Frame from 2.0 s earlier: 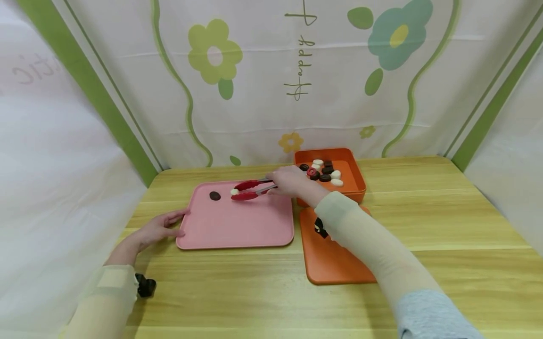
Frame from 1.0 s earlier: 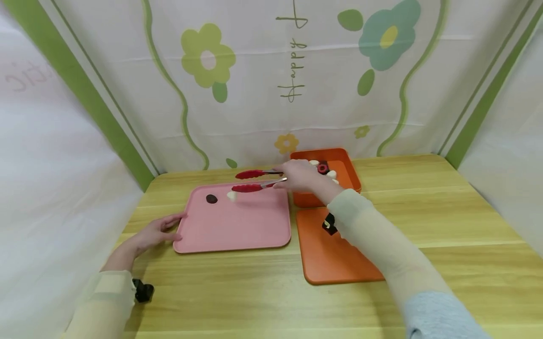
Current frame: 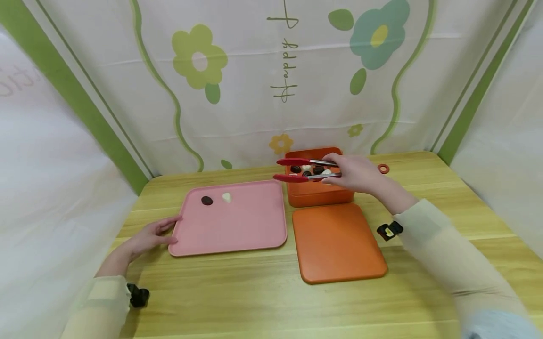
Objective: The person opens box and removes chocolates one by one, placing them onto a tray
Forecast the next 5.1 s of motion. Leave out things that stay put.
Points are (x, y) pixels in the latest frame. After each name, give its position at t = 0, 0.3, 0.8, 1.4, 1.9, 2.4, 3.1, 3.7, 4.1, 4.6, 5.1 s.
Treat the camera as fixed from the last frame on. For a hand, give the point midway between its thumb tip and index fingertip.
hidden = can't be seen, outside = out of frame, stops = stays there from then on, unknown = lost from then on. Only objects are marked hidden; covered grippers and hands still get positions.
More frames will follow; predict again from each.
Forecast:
red-tipped metal tongs: (321, 169) (337, 169) (356, 167) (362, 170) (360, 171) (359, 174) (358, 170) (346, 167) (332, 169) (310, 175) (293, 182)
white oval chocolate: (327, 181) (327, 181) (327, 181) (327, 181) (327, 181) (327, 182) (321, 175) (304, 170) (289, 172) (270, 181) (257, 187)
right hand: (324, 173) (342, 172) (361, 170) (366, 171) (364, 173) (363, 176) (363, 172) (350, 171) (336, 173) (314, 178) (296, 185)

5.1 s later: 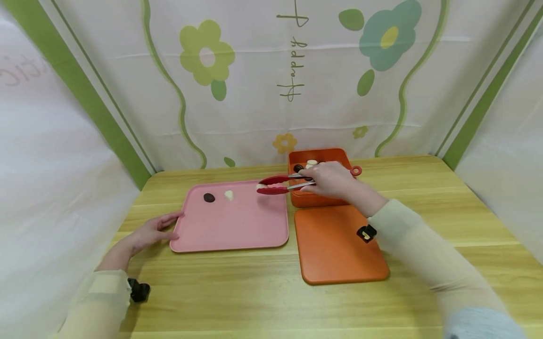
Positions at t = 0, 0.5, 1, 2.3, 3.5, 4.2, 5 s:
red-tipped metal tongs: (297, 183) (283, 184) (277, 185) (294, 181) (356, 171) (360, 175) (353, 176)
white oval chocolate: (261, 186) (251, 189) (247, 192) stops
right hand: (300, 185) (287, 188) (283, 191) (297, 185) (363, 174) (365, 176) (357, 179)

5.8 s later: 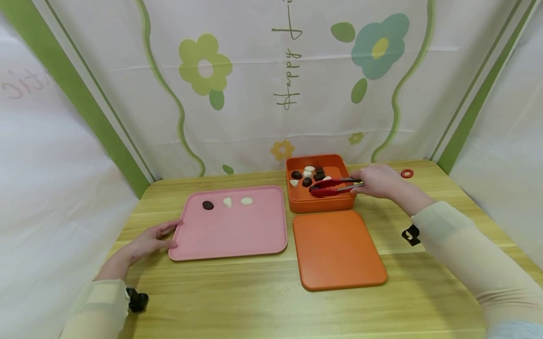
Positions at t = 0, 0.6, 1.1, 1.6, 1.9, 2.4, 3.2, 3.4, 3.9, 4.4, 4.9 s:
red-tipped metal tongs: (348, 185) (350, 181) (356, 178) (353, 175) (346, 175) (331, 180) (305, 186) (299, 187) (296, 188) stops
dark round chocolate: (314, 187) (315, 185) (317, 179) (311, 173) (304, 173) (289, 179) (269, 191) (267, 192) (266, 195) (267, 197) (268, 199)
right hand: (357, 191) (355, 185) (360, 183) (358, 178) (351, 178) (337, 183) (309, 190) (308, 192) (303, 192) stops

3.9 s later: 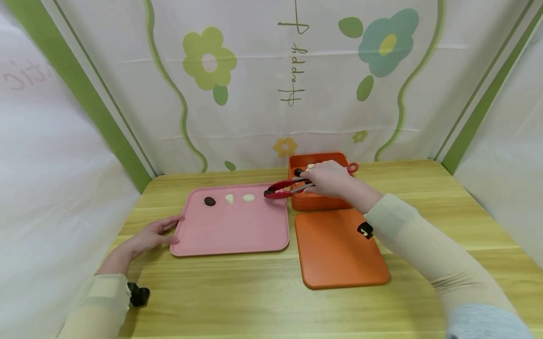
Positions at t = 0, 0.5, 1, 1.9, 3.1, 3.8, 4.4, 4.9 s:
red-tipped metal tongs: (300, 186) (297, 187) (298, 188) (328, 177) (347, 177) (345, 178) stops
right hand: (306, 190) (302, 191) (303, 192) (332, 179) (354, 179) (351, 182) stops

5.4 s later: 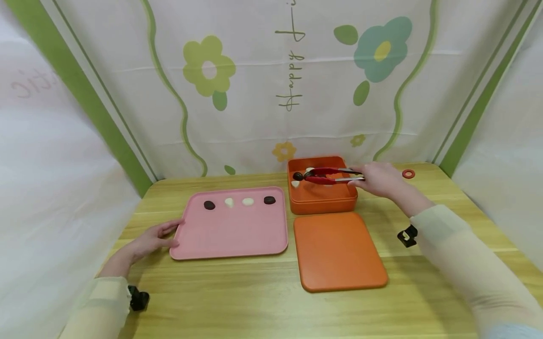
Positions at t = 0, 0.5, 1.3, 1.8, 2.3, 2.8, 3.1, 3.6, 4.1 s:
red-tipped metal tongs: (344, 175) (338, 172) (304, 183) (287, 192) (271, 195) (257, 201) (250, 205) (242, 209) (242, 208)
dark oval chocolate: (309, 174) (295, 171) (265, 186) (247, 196) (234, 202) (223, 210) (217, 214) (210, 217) (209, 218)
right hand: (351, 177) (343, 174) (311, 184) (291, 194) (274, 198) (262, 207) (255, 210) (246, 214) (246, 214)

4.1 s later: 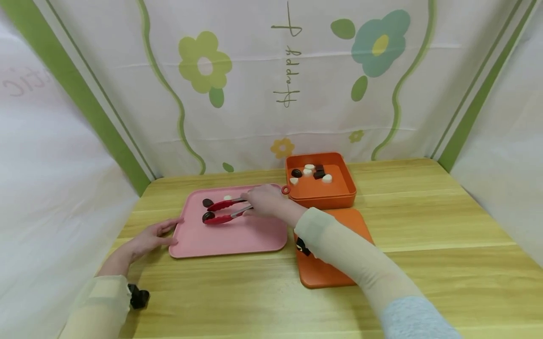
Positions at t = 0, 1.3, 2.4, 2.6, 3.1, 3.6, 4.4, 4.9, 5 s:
red-tipped metal tongs: (240, 206) (278, 199) (337, 175) (337, 177) (329, 177) (326, 178) (330, 176) (339, 178) (340, 178)
right hand: (244, 212) (280, 199) (342, 178) (340, 178) (333, 178) (331, 178) (333, 179) (344, 180) (344, 180)

